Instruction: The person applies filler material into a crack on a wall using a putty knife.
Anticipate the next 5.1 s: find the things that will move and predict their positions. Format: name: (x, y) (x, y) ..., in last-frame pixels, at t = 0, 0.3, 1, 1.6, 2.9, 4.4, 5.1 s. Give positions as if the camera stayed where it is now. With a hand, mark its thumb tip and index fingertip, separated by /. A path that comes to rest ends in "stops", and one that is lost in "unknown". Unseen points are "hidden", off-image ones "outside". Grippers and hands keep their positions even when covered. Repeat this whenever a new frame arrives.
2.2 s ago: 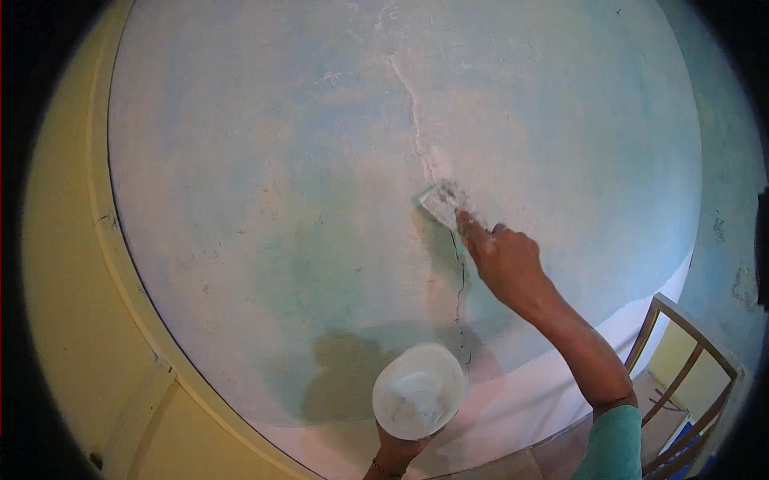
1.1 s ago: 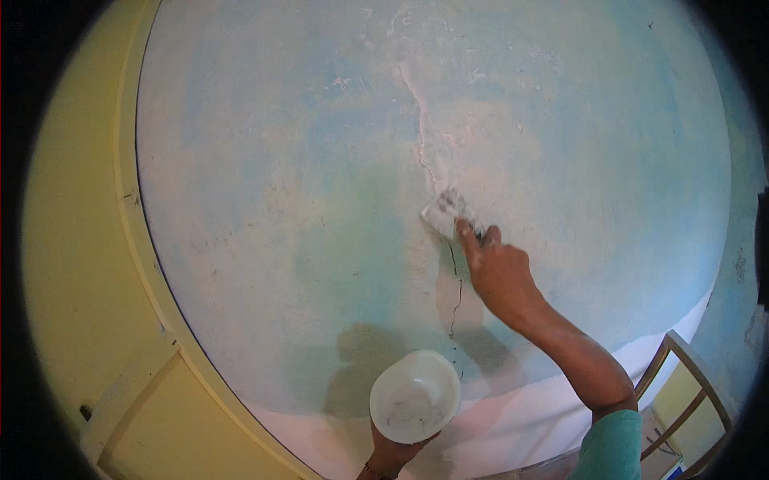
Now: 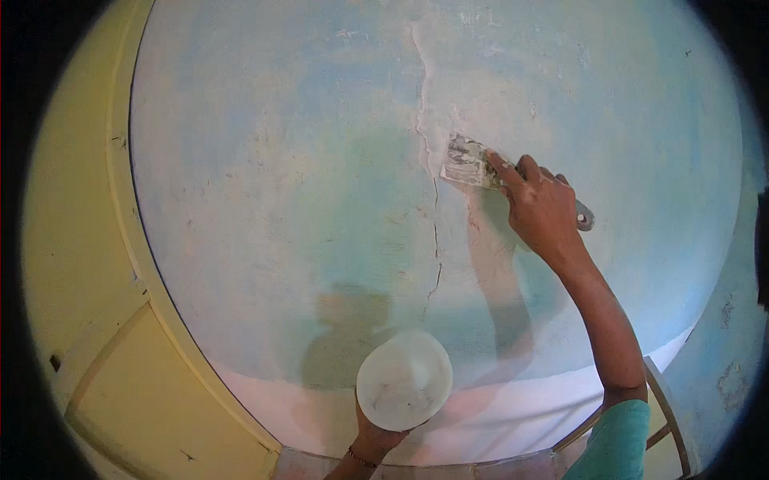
putty knife with grey handle: (499, 175) (501, 169) (494, 161) (490, 155) (519, 159) (522, 118) (505, 84)
white plastic filler bowl: (404, 382) (409, 381) (428, 386) (400, 382) (400, 387) (409, 390) (413, 383)
left hand: (363, 382)/(396, 369) (364, 384)/(397, 369) (386, 388)/(416, 371) (357, 384)/(393, 370) (356, 392)/(392, 378) (367, 394)/(398, 377) (379, 393)/(398, 374)
right hand: (510, 187)/(496, 157) (510, 179)/(492, 151) (503, 167)/(480, 140) (504, 170)/(479, 141) (528, 167)/(507, 142) (530, 129)/(515, 101) (513, 90)/(493, 69)

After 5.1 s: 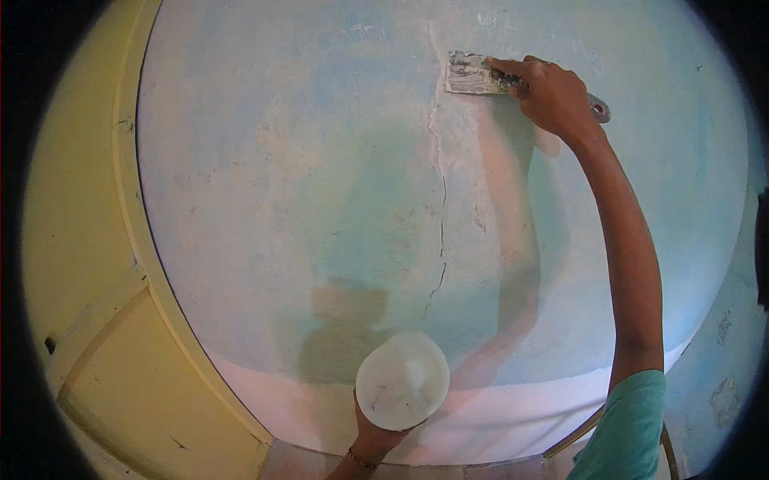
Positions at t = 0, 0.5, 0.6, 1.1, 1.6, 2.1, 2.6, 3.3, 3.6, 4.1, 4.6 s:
putty knife with grey handle: (509, 80) (507, 79) (507, 79) (506, 76) (502, 69) (498, 71) (523, 66) (493, 60) (505, 82) (490, 111) (484, 93)
white plastic filler bowl: (402, 382) (407, 384) (408, 383) (408, 381) (407, 380) (405, 380) (396, 380) (393, 383) (388, 385) (384, 384) (379, 383)
left hand: (367, 389)/(389, 371) (365, 387)/(397, 373) (367, 390)/(394, 373) (368, 385)/(397, 368) (363, 380)/(397, 366) (364, 383)/(395, 368) (356, 382)/(388, 368) (359, 388)/(383, 373) (347, 386)/(381, 372) (344, 388)/(376, 373) (339, 383)/(373, 370)
right hand: (518, 87)/(498, 65) (515, 84)/(493, 63) (515, 82)/(492, 63) (517, 77)/(490, 60) (513, 69)/(485, 56) (505, 74)/(482, 58) (531, 71)/(508, 50) (494, 66)/(485, 42) (507, 88)/(503, 60) (493, 122)/(495, 95) (486, 103)/(492, 79)

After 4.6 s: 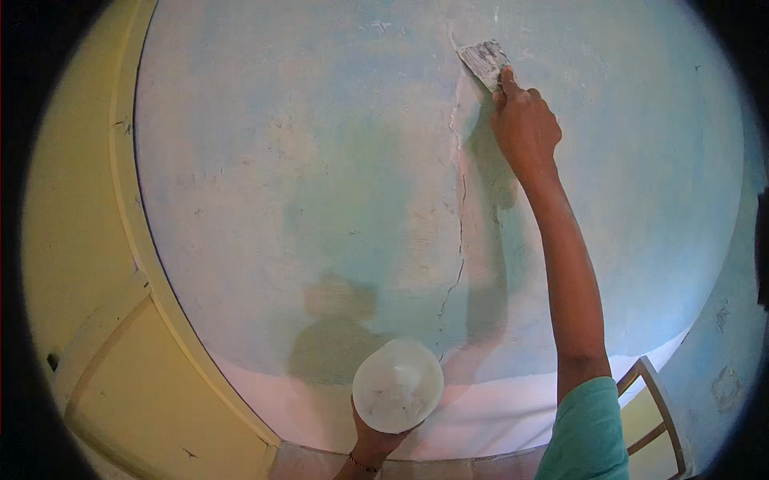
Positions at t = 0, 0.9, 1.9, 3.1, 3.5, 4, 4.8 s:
putty knife with grey handle: (500, 86) (511, 34) (508, 49) (510, 162) (515, 193) (504, 188) (510, 190)
white plastic filler bowl: (398, 386) (392, 389) (390, 385) (399, 399) (406, 401) (411, 396) (417, 397)
left hand: (356, 389)/(391, 374) (352, 393)/(385, 378) (350, 389)/(383, 372) (353, 405)/(388, 387) (362, 408)/(393, 389) (369, 407)/(396, 385) (374, 403)/(405, 383)
right hand: (502, 96)/(506, 72) (506, 41)/(514, 24) (509, 56)/(510, 35) (512, 166)/(506, 146) (506, 209)/(498, 171) (498, 206)/(482, 178) (505, 205)/(484, 177)

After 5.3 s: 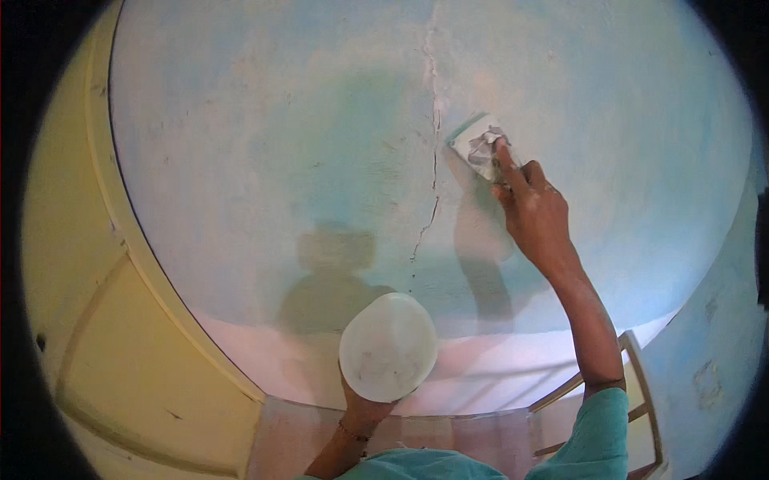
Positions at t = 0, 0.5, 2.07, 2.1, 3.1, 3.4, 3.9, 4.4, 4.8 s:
putty knife with grey handle: (500, 169) (492, 133) (445, 185) (443, 185) (439, 173) (425, 176) (424, 194) (446, 171) (460, 161)
white plastic filler bowl: (388, 348) (355, 328) (323, 316) (319, 313) (272, 295) (279, 295) (289, 297) (294, 303) (310, 310)
left hand: (341, 353)/(376, 336) (317, 327)/(361, 319) (291, 310)/(335, 308) (286, 309)/(331, 305) (241, 294)/(282, 289) (248, 291)/(291, 290) (254, 295)/(298, 292) (260, 296)/(307, 296) (275, 300)/(325, 304)
right hand: (498, 190)/(498, 145) (484, 148)/(468, 111) (428, 189)/(472, 166) (425, 187)/(469, 165) (419, 166)/(463, 167) (404, 169)/(450, 167) (405, 190)/(445, 179) (427, 174)/(463, 154) (439, 167)/(465, 141)

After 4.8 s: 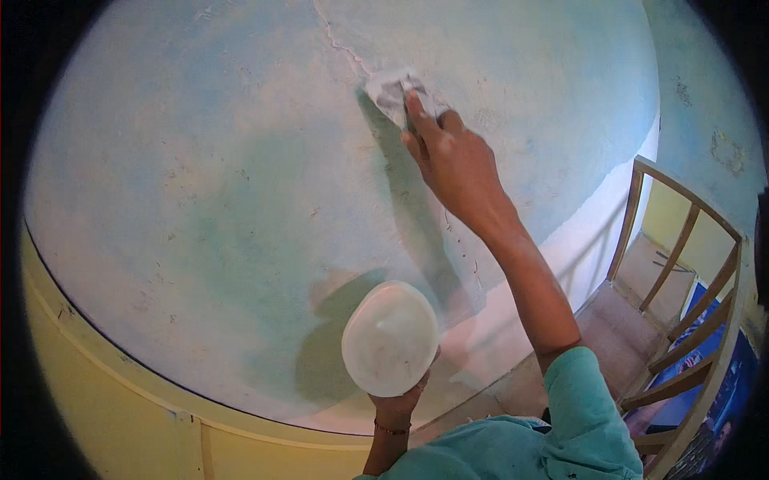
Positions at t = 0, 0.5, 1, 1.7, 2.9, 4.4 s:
putty knife with grey handle: (421, 121) (429, 140) (424, 141) (429, 132) (486, 251) (515, 302)
white plastic filler bowl: (390, 340) (403, 334) (402, 333) (399, 335) (427, 323) (441, 314)
left hand: (355, 356)/(397, 325) (380, 357)/(404, 322) (367, 349)/(408, 320) (365, 348)/(405, 324) (382, 339)/(422, 315) (393, 331)/(424, 303)
right hand: (408, 138)/(412, 102) (425, 153)/(422, 121) (420, 155)/(418, 122) (425, 151)/(415, 113) (495, 250)/(469, 245) (533, 316)/(496, 305)

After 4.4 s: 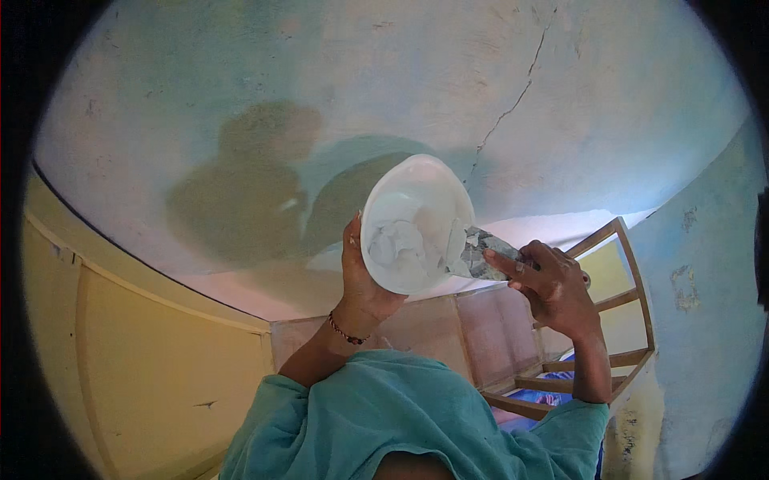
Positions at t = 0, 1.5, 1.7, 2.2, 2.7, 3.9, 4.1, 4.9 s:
putty knife with grey handle: (507, 262) (510, 268) (516, 273) (533, 273) (483, 261) (533, 228) stops
left hand: (351, 217)/(401, 202) (365, 227)/(408, 212) (369, 227)/(410, 213) (352, 216)/(401, 202) (370, 231)/(419, 223) (364, 223)/(410, 207) stops
right hand: (511, 285)/(491, 253) (509, 255)/(513, 276) (515, 261)/(520, 281) (535, 259)/(535, 279) (491, 247)/(479, 266) (539, 221)/(545, 222) stops

